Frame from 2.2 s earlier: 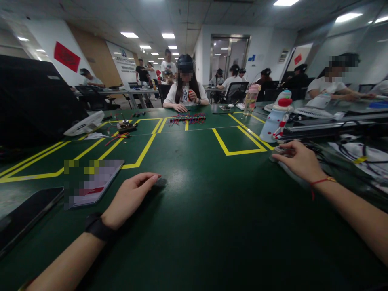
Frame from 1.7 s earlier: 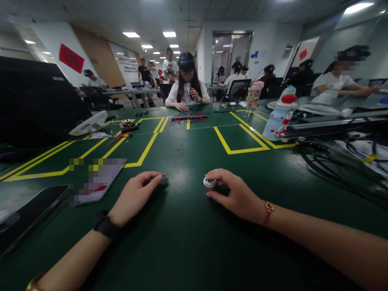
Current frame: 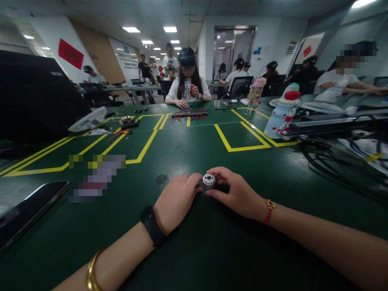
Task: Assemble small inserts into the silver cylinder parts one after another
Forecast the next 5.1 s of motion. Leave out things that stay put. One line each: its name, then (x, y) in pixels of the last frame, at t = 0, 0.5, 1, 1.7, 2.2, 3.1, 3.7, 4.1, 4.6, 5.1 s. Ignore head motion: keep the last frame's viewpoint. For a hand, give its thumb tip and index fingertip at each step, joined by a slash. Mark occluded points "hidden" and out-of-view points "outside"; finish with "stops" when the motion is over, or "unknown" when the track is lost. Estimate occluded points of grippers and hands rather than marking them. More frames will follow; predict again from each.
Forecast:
silver cylinder part: (208, 182) (209, 182) (209, 183) (209, 182) (209, 182) (286, 150) stops
left hand: (199, 186)/(204, 184) (199, 191)/(207, 182) (201, 186)/(205, 188) (206, 193)/(202, 188) (207, 195)/(202, 186) (159, 173)/(159, 174) (164, 175)/(162, 177) stops
right hand: (211, 194)/(206, 176) (211, 193)/(206, 176) (211, 194)/(206, 175) (211, 194)/(207, 176) (210, 194)/(206, 176) (222, 185)/(219, 171) (290, 142)/(292, 142) (288, 141)/(290, 140) (287, 140)/(290, 139) (285, 147)/(292, 143)

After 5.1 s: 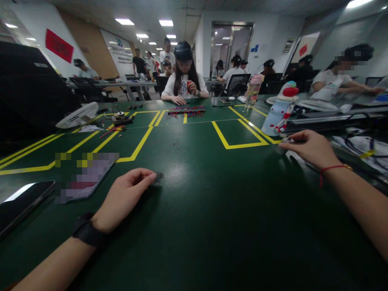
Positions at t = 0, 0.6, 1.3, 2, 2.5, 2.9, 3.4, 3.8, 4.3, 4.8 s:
silver cylinder part: (283, 147) (207, 185) (209, 181) (287, 146) (288, 147) (288, 147) (288, 147) (288, 147) (282, 143) (204, 184)
small metal ring insert: hidden hidden (199, 177) (202, 188) (253, 155) (287, 133) hidden hidden hidden hidden
left hand: (157, 175)/(156, 177) (162, 175)/(160, 177) (199, 179)/(200, 177) (157, 169)/(157, 171) (164, 174)/(163, 176) (162, 174)/(164, 176) (161, 175)/(162, 176) (161, 175)/(163, 176) (163, 174)/(164, 176) (170, 174)/(173, 174)
right hand: (283, 145)/(290, 140) (211, 195)/(206, 179) (212, 191)/(207, 174) (282, 143)/(294, 139) (203, 188)/(200, 186) (287, 132)/(287, 134) (294, 137)/(296, 139) (290, 138)/(295, 138) (279, 140)/(282, 134) (207, 194)/(202, 168)

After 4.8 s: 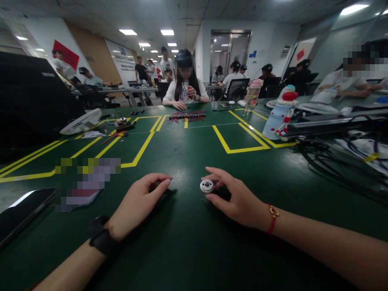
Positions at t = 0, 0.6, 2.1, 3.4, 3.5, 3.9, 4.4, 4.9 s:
silver cylinder part: (207, 190) (210, 188) (287, 150) (287, 150) (287, 150) (287, 150) (248, 154) (211, 188)
small metal ring insert: hidden (199, 187) (240, 151) hidden hidden hidden hidden hidden
left hand: (172, 180)/(175, 180) (200, 187)/(201, 187) (165, 177)/(165, 180) (167, 179)/(167, 181) (166, 179)/(166, 181) (166, 180)/(166, 181) (169, 178)/(168, 182) (185, 183)/(189, 179)
right hand: (210, 201)/(204, 173) (213, 198)/(207, 178) (246, 154)/(242, 153) unknown

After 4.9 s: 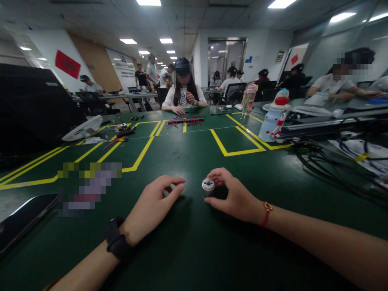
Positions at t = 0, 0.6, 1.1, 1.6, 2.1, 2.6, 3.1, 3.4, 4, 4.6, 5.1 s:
silver cylinder part: (208, 189) (208, 188) (225, 169) (292, 147) (290, 151) (290, 151) (290, 151) (290, 151) (290, 151) (230, 166) (207, 189)
small metal ring insert: hidden hidden (201, 195) (201, 195) hidden hidden hidden hidden hidden hidden (205, 185)
left hand: (183, 185)/(187, 181) (202, 177)/(204, 179) (197, 190)/(199, 187) (164, 180)/(165, 181) (169, 185)/(172, 187) (170, 185)/(172, 187) (170, 186)/(172, 188) (170, 186)/(172, 188) (170, 186)/(171, 188) (173, 187)/(175, 189) (202, 188)/(207, 184)
right hand: (210, 201)/(208, 178) (210, 200)/(209, 178) (226, 174)/(225, 159) (275, 146)/(287, 138) (215, 185)/(211, 186) (296, 143)/(297, 143) (297, 143)/(298, 143) (296, 143)/(298, 142) (290, 146)/(294, 144) (232, 163)/(231, 156) (209, 202)/(208, 180)

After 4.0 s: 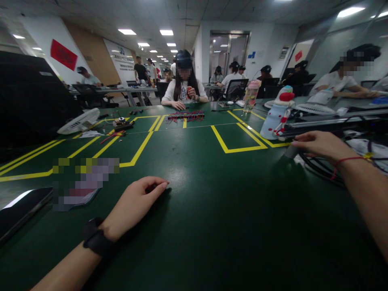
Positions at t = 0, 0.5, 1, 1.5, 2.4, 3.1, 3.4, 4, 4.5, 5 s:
silver cylinder part: (292, 150) (231, 163) (207, 187) (210, 187) hidden (284, 151) (284, 151) (284, 151) (284, 151) (251, 149)
small metal ring insert: hidden hidden (205, 182) (198, 186) (203, 194) (276, 134) hidden hidden hidden hidden
left hand: (169, 183)/(170, 185) (172, 184)/(174, 185) (203, 185)/(208, 181) (198, 185)/(199, 184) (169, 176)/(170, 179) (172, 179)/(173, 184) stops
right hand: (293, 144)/(297, 143) (234, 160)/(233, 153) (209, 200)/(208, 177) (213, 196)/(209, 179) (268, 147)/(279, 140) (276, 139)/(277, 140) (291, 141)/(295, 141) (287, 141)/(293, 142) (293, 148)/(291, 143) (252, 151)/(257, 144)

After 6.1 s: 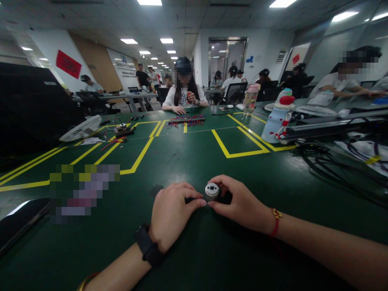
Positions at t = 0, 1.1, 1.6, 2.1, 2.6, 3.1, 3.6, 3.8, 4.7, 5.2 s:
silver cylinder part: (212, 193) (288, 153) (288, 153) (288, 153) (288, 153) (288, 153) (219, 182) (209, 192) (212, 192) (260, 152)
left hand: (206, 199)/(205, 199) (173, 182)/(175, 188) (175, 184)/(176, 190) (175, 184)/(176, 192) (176, 184)/(177, 192) (177, 185)/(177, 193) (177, 186)/(177, 193) (179, 187)/(180, 190) (204, 196)/(203, 195) (178, 180)/(180, 182)
right hand: (211, 205)/(209, 188) (220, 189)/(212, 167) (208, 210)/(201, 207) (298, 143)/(299, 145) (290, 143)/(290, 145) (290, 145)/(291, 144) (225, 183)/(221, 173) (212, 202)/(208, 184) (214, 202)/(211, 185) (256, 155)/(263, 145)

